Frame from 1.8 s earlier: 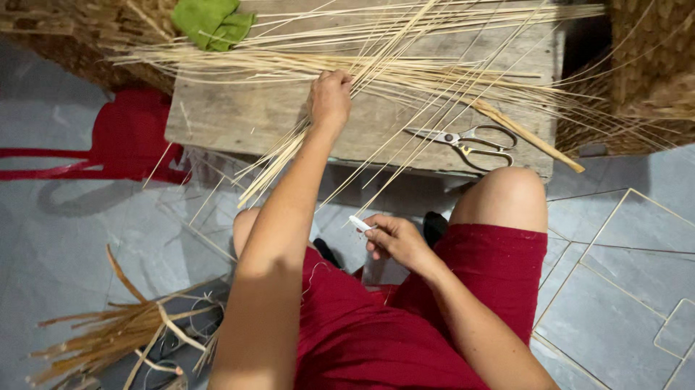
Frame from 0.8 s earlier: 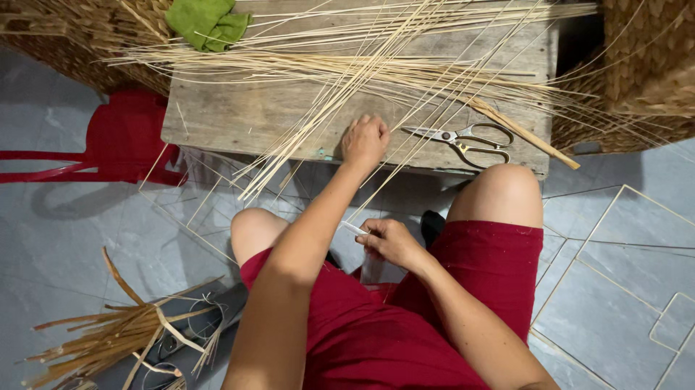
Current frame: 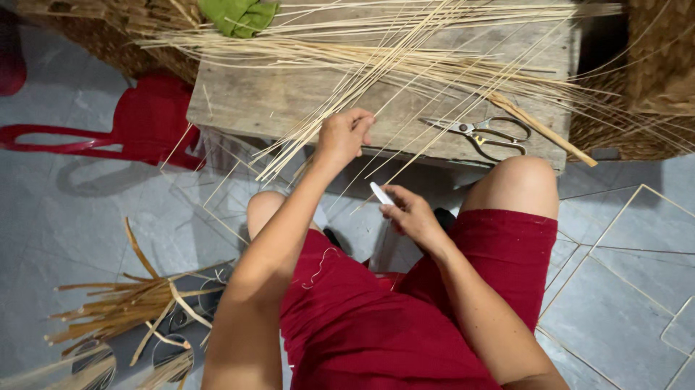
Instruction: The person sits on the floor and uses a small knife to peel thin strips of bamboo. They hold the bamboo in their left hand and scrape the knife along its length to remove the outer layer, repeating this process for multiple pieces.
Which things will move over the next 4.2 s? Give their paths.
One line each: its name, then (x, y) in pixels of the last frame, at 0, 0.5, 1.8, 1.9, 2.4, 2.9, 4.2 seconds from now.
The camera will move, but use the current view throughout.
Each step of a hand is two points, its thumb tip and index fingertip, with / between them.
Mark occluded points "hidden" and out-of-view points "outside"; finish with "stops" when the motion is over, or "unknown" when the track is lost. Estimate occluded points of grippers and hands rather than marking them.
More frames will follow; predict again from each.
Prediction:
small knife with dark handle: (393, 207) (409, 211) (412, 226) (417, 224) (446, 216) (481, 204) (391, 235)
thin pale bamboo strip: (393, 99) (365, 138) (379, 204) (375, 208) (356, 233) (344, 235) (388, 187)
left hand: (372, 121)/(374, 120) (344, 178)/(351, 177) (322, 260)/(327, 259) (315, 267)/(320, 266) (276, 294)/(283, 290) (250, 300)/(257, 298) (342, 239)/(348, 238)
right hand: (384, 208)/(382, 193) (396, 200)/(392, 173) (395, 210)/(384, 193) (403, 207)/(391, 189) (437, 191)/(426, 172) (481, 170)/(480, 151) (378, 219)/(366, 206)

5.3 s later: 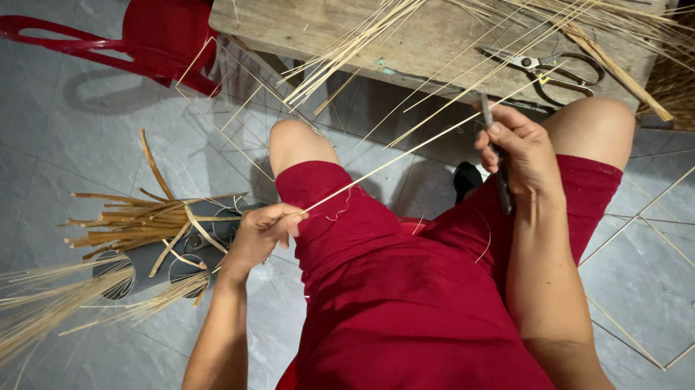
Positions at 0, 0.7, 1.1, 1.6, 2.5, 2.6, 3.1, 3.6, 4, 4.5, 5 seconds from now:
small knife with dark handle: (496, 153) (535, 136) (485, 155) (467, 164) (465, 166) (455, 171) (458, 165) (459, 166) (467, 158) (479, 155) (506, 146)
thin pale bamboo strip: (386, 166) (313, 147) (281, 94) (345, 98) (431, 136) (433, 139) (422, 147) (416, 154) (408, 157) (375, 185) (339, 181)
left hand: (298, 218)/(306, 215) (268, 203)/(274, 200) (284, 128)/(287, 114) (398, 108)/(401, 100) (403, 166)/(409, 158) (406, 166)/(413, 157) (390, 175)/(399, 169) (386, 182)/(394, 173) (375, 182)/(383, 178) (346, 204)/(352, 200) (316, 208)/(323, 205)
right hand: (493, 124)/(484, 107) (551, 103)/(558, 84) (483, 128)/(477, 105) (462, 145)/(449, 113) (458, 143)/(448, 117) (447, 150)/(435, 129) (448, 144)/(436, 130) (447, 145)/(435, 132) (458, 137)/(445, 123) (475, 130)/(463, 115) (501, 117)/(496, 92)

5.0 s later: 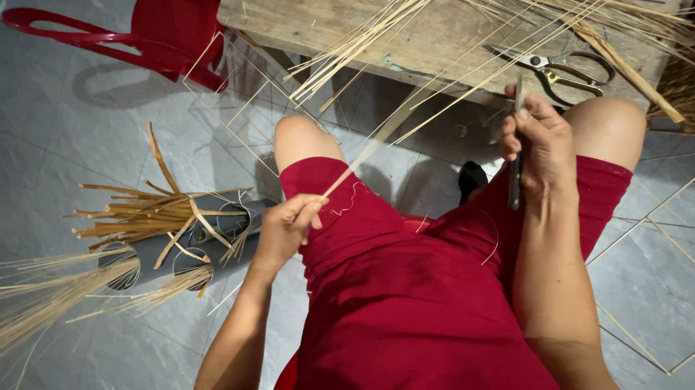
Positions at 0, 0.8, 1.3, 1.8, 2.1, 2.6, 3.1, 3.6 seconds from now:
small knife with dark handle: (516, 143) (457, 168) (469, 162) (488, 155) (493, 152) (454, 175) (453, 172) (503, 147)
thin pale bamboo strip: (345, 175) (426, 151) (418, 157) (381, 186) (369, 195) (355, 161) (424, 152) (333, 148)
left hand: (321, 203)/(328, 200) (401, 178)/(411, 179) (387, 184)/(397, 181) (352, 207)/(362, 208) (340, 214)/(350, 215) (341, 192)/(353, 181) (404, 177)/(412, 175) (302, 186)/(314, 182)
right hand: (512, 113)/(507, 88) (444, 151)/(429, 134) (459, 141)/(445, 128) (482, 131)/(470, 115) (488, 128)/(475, 112) (446, 159)/(429, 137) (441, 156)/(424, 139) (512, 113)/(507, 94)

